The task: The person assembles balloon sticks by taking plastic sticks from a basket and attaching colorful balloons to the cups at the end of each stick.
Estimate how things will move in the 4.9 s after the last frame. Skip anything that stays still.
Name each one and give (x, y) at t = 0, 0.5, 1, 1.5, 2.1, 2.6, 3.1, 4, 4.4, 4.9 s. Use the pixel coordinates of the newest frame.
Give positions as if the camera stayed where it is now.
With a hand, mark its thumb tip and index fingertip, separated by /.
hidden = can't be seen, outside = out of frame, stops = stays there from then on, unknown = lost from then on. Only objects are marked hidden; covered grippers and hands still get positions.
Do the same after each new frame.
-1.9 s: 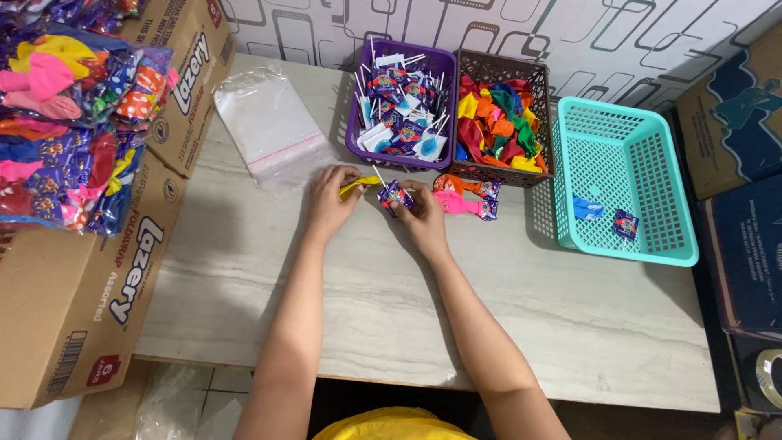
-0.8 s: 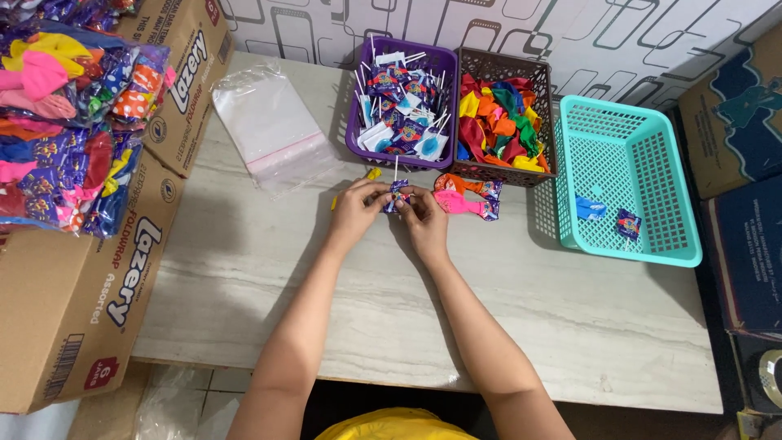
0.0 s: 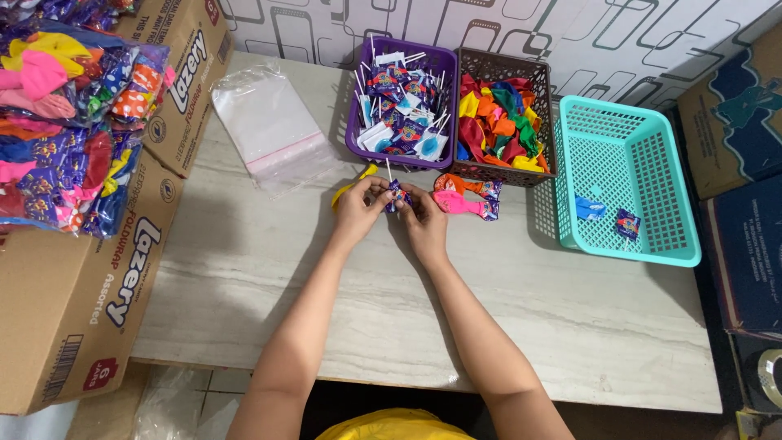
yellow balloon: (351, 185) (351, 185) (351, 185) (351, 185) (368, 184) (369, 185) (368, 182) (353, 175) (356, 184) (358, 185)
left hand: (392, 192)/(389, 188) (390, 193)/(387, 187) (391, 192)/(390, 190) (390, 189)/(384, 181) (369, 196)/(368, 186) (368, 194)/(366, 189) (361, 185)/(367, 181) (350, 174)/(352, 174) (364, 182)/(365, 180) (364, 181)/(367, 182)
right hand: (397, 201)/(403, 184) (394, 203)/(396, 193) (401, 201)/(400, 195) (406, 198)/(410, 194) (408, 197)/(411, 194) (405, 198)/(408, 195) (403, 201)/(405, 196) (401, 206)/(403, 204) (398, 208)/(399, 203) (393, 210)/(396, 205)

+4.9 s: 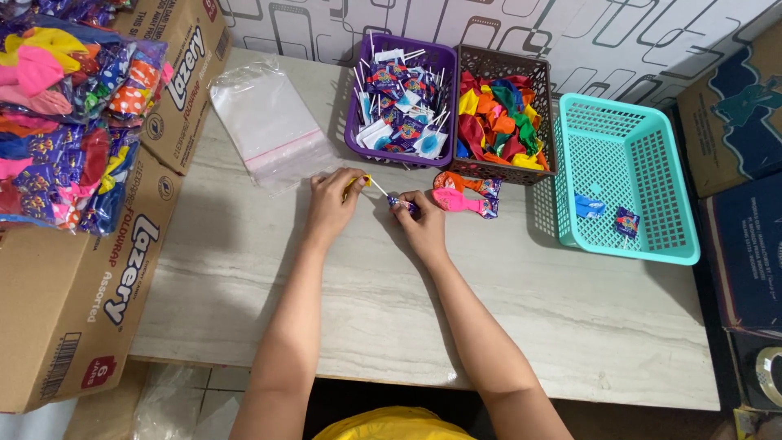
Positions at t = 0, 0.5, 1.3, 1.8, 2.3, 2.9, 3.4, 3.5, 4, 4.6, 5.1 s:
yellow balloon: (358, 181) (359, 181) (358, 186) (371, 193) (371, 194) (363, 196) (362, 192) (364, 189) (381, 169) (387, 171) (389, 173)
left hand: (364, 179)/(367, 179) (365, 178)/(367, 178) (371, 183)/(371, 184) (385, 195)/(383, 193) (385, 195)/(383, 194) (383, 204)/(376, 186) (386, 202)/(363, 173) (386, 193)/(364, 170) (388, 189)/(392, 184) (397, 195)/(392, 185) (390, 192)/(389, 188)

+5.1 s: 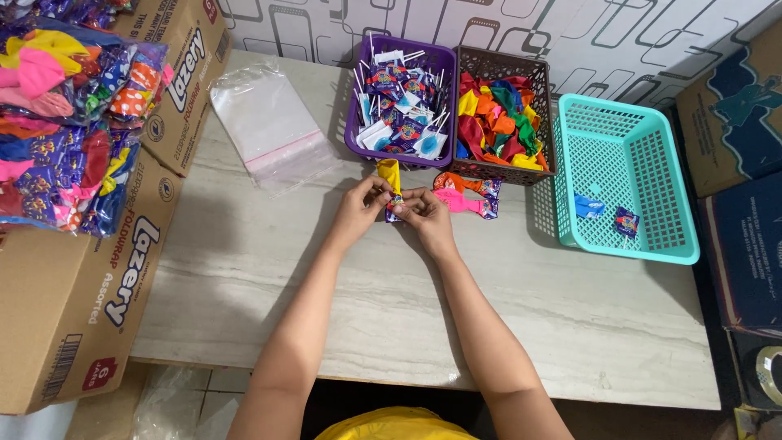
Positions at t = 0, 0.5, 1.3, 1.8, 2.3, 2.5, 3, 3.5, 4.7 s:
right hand: (395, 208)/(402, 194) (394, 206)/(401, 194) (401, 205)/(408, 198) (402, 202)/(406, 197) stops

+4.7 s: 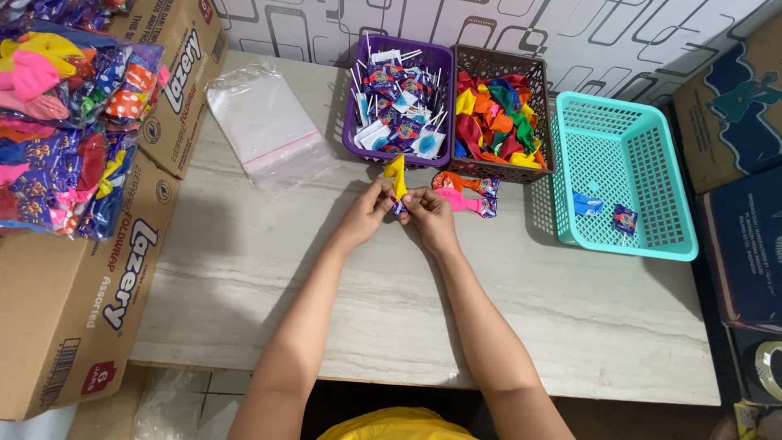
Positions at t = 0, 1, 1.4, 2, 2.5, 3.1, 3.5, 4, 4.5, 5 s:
left hand: (392, 197)/(393, 198) (408, 215)/(398, 192) (407, 212)/(397, 190) (390, 199)/(390, 186) (390, 199)/(389, 185) (390, 200)/(387, 186) (389, 201)/(386, 188) (389, 201)/(386, 187) (387, 196)/(387, 183) (384, 201)/(380, 185)

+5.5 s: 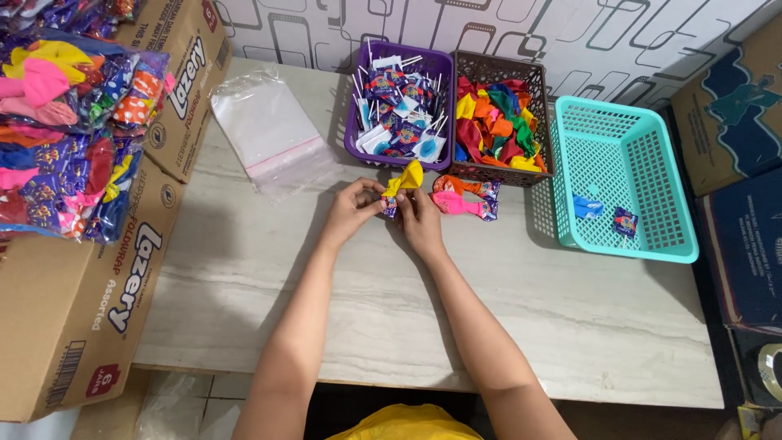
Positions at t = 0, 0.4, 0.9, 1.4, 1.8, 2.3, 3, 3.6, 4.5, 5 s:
yellow balloon: (406, 178) (407, 178) (406, 177) (398, 174) (375, 188) (380, 195) (384, 191) (458, 209) (446, 217) (446, 217)
purple-wrapped lollipop stick: (390, 207) (390, 205) (393, 206) (394, 210) (395, 215) (405, 210) (416, 199) (493, 215) stops
left hand: (387, 206)/(383, 191) (387, 203)/(383, 189) (391, 206)/(388, 190) (392, 212)/(383, 200) (376, 185)/(360, 161) (375, 190)/(377, 185) (378, 195)/(371, 178) (444, 206)/(447, 198) (500, 137)/(509, 132) (522, 126)/(529, 118)
right hand: (402, 195)/(400, 197) (397, 199)/(400, 194) (404, 194)/(400, 199) (397, 200)/(398, 189) (393, 202)/(388, 195) (404, 197)/(394, 193) (416, 200)/(410, 188) (497, 213)/(509, 202) (548, 151)/(550, 146) (537, 143)/(540, 147)

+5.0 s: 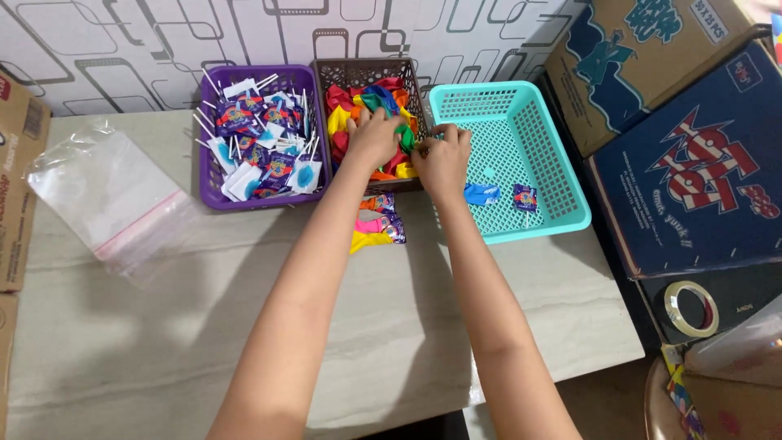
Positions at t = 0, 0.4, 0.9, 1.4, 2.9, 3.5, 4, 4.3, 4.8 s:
green balloon: (403, 134) (404, 126) (309, 184) (256, 248) (237, 253) (195, 261) stops
purple-wrapped lollipop stick: hidden hidden hidden hidden (278, 179) (262, 248) (279, 247) stops
left hand: (398, 135)/(404, 124) (394, 126)/(391, 119) (295, 178)/(287, 168) (234, 250)/(232, 244) (218, 251)/(216, 242) (256, 252)/(255, 242) (262, 248)/(257, 240) (268, 253)/(264, 242) (275, 251)/(271, 241)
right hand: (418, 149)/(421, 152) (433, 139)/(432, 136) (344, 192)/(338, 179) (292, 195)/(291, 187) (277, 164)/(280, 167) (294, 231)/(294, 226) (288, 242)/(289, 239) stops

